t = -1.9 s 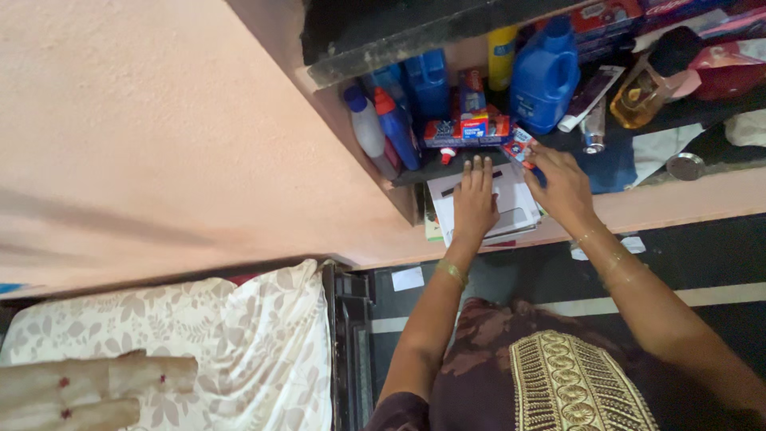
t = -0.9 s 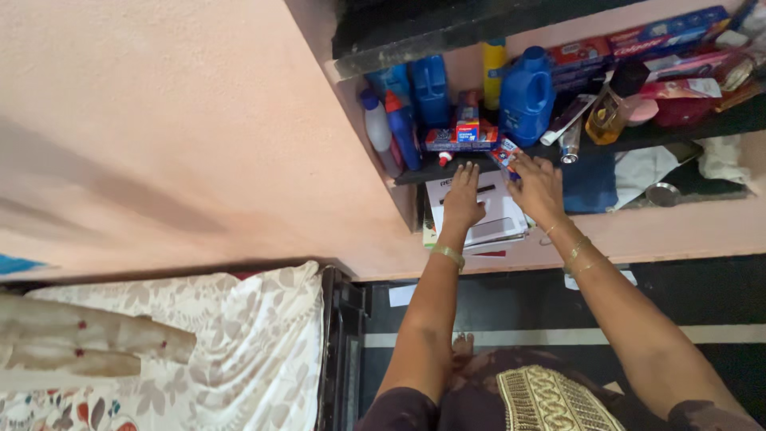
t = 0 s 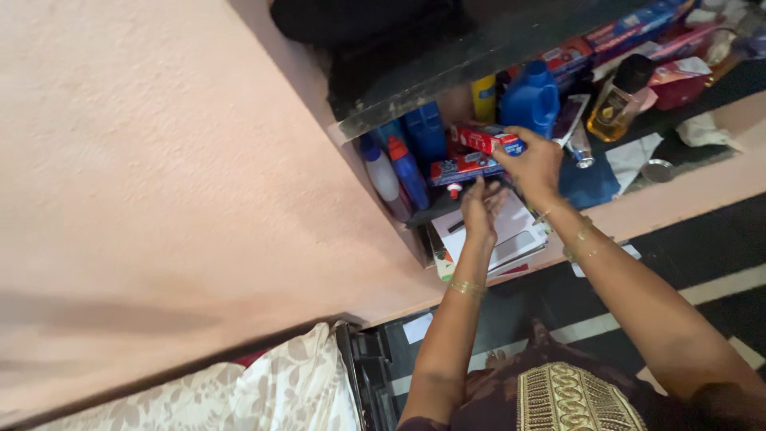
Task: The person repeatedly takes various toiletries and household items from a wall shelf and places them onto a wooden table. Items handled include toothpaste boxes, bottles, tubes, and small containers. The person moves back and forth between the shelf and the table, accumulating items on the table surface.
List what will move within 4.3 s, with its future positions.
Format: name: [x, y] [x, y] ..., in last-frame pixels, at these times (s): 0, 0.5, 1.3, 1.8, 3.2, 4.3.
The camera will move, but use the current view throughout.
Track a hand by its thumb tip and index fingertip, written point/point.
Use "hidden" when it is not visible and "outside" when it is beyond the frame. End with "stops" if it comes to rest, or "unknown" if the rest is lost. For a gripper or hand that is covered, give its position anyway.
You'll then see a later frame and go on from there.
Colgate toothpaste box: [488, 140] [551, 178] outside outside hidden hidden
red and blue Surf Excel bar: [464, 168] [469, 182] outside outside outside outside
left hand: [480, 178]/[487, 182] [485, 181]/[487, 186] outside outside outside outside
right hand: [496, 146]/[507, 129] [592, 200]/[603, 186] outside unknown

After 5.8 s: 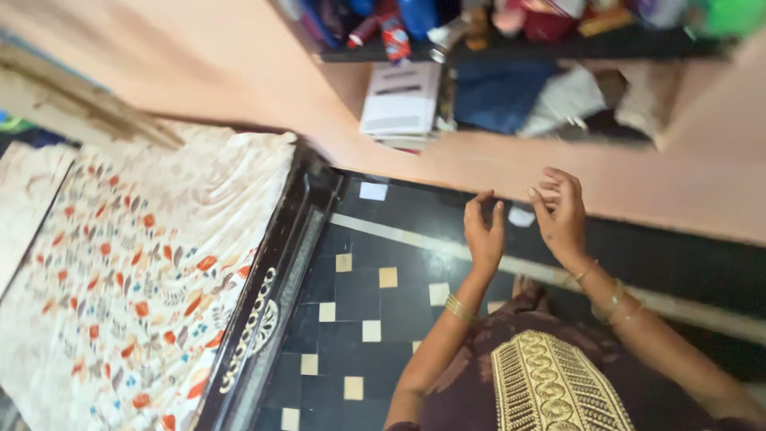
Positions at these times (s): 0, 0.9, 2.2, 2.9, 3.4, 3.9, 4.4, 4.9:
blue bottle with handle: [418, 16] [418, 16] [387, 13] [645, 218] outside outside outside outside
amber bottle with dark cap: [476, 24] outside outside [694, 291] outside outside outside outside
left hand: [500, 205]/[490, 194] [386, 57]/[382, 52] outside [638, 209]/[650, 192] outside outside outside outside
right hand: [532, 193]/[545, 173] [405, 3]/outside [476, 16]/outside [668, 284]/[741, 300] outside outside unknown

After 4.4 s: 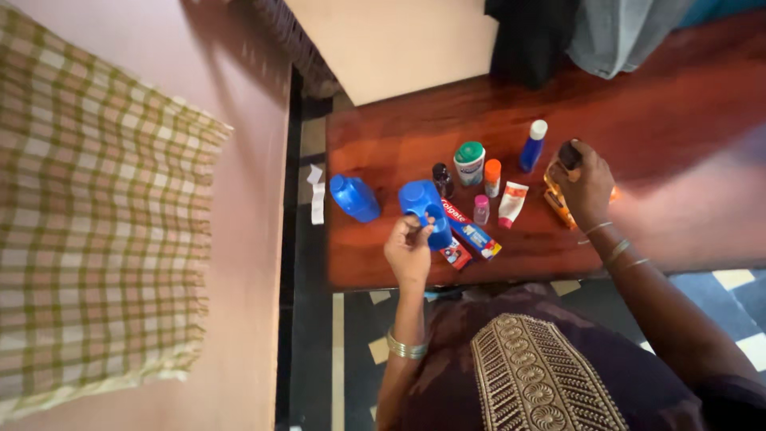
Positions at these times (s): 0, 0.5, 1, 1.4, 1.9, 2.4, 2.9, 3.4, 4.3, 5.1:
blue bottle with handle: [425, 213] [403, 190] [396, 180] [393, 181] [384, 162] stops
amber bottle with dark cap: [565, 166] [556, 134] [540, 135] stops
left hand: [429, 227]/[423, 223] [412, 203]/[404, 203] [406, 194]/[400, 194] [403, 196]/[393, 193] [402, 208]/[390, 203] [338, 287]/[316, 286] outside outside outside outside
right hand: [553, 169]/[576, 144] [548, 143]/[566, 125] [556, 146]/[580, 118] [554, 144]/[568, 122] [494, 175]/[492, 166] [353, 265]/[348, 264] outside outside outside outside

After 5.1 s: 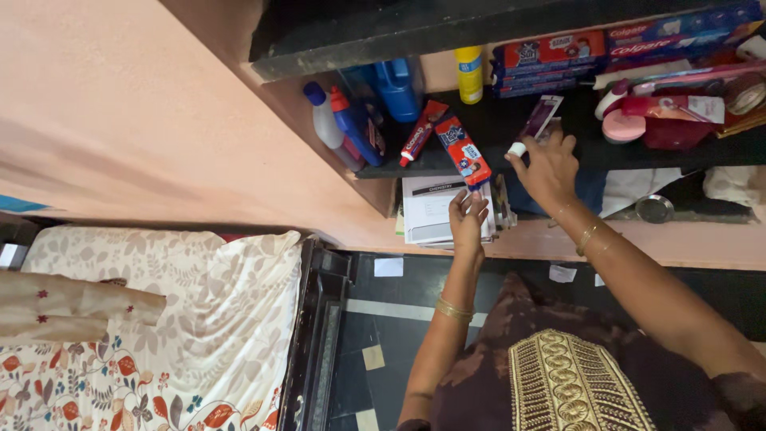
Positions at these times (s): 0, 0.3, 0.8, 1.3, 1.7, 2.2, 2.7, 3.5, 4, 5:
red and blue Surf Excel bar: [462, 150] [465, 149] [457, 152] [487, 162] [704, 266] outside outside outside outside hidden
purple and silver tubes: [536, 125] [539, 128] [547, 144] [611, 173] outside outside outside hidden hidden hidden
left hand: [476, 195]/[466, 192] [468, 178]/[475, 180] [463, 174]/[468, 174] [496, 184]/[499, 190] [686, 298]/[679, 302] outside outside outside outside unknown
right hand: [508, 158]/[525, 141] [513, 160]/[531, 146] [542, 172]/[551, 152] [627, 183]/[628, 175] outside outside outside unknown

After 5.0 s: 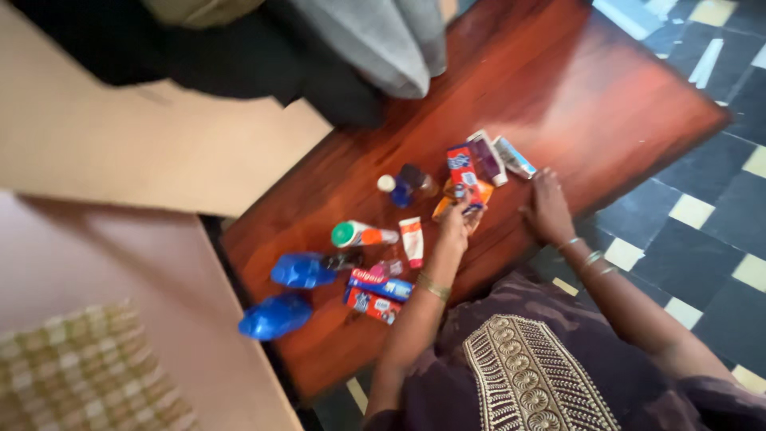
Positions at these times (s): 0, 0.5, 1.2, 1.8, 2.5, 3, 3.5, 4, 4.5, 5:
red and blue Surf Excel bar: [463, 175] [448, 168] [438, 160] stops
left hand: [468, 190]/[471, 190] [454, 168]/[459, 167] [459, 155]/[456, 160] [484, 239]/[476, 231] [335, 397]/[342, 392] outside outside outside outside outside
right hand: [519, 208]/[538, 171] [510, 240]/[518, 203] [508, 237]/[514, 199] [525, 249]/[543, 200] [387, 387]/[379, 381] outside outside outside outside unknown

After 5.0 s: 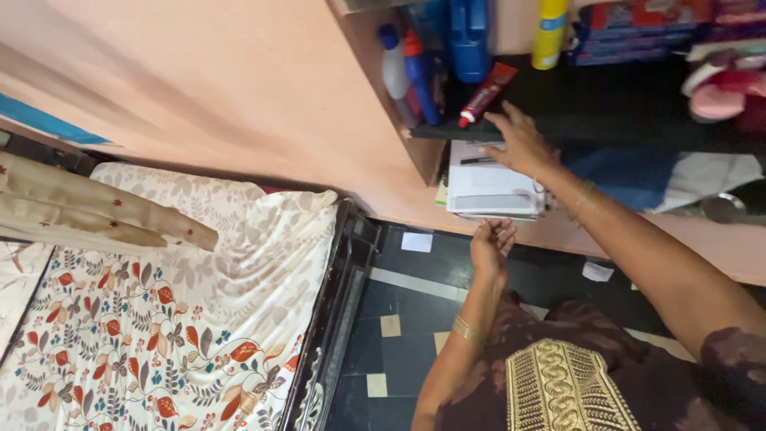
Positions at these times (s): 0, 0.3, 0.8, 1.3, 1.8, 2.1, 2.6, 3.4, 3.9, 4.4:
red Closeup toothpaste tube: [486, 93] [490, 88] [434, 148] [399, 191] [390, 177] [418, 183] [516, 234] outside outside outside
blue cleaner bottle with red cap: [421, 79] [421, 79] [421, 79] [421, 79] [464, 92] [478, 120] [603, 281] outside outside hidden
left hand: [481, 220]/[497, 222] [454, 218]/[468, 218] [449, 195]/[430, 184] [415, 182]/[412, 183] [407, 170]/[404, 172] [438, 181]/[435, 180] [535, 227]/[530, 220] outside outside outside
right hand: [484, 150]/[488, 114] [486, 117]/[464, 102] [439, 161]/[428, 142] [421, 135]/[448, 91] [440, 105]/[471, 74] [460, 128]/[493, 97] [593, 278]/[633, 277] outside outside unknown

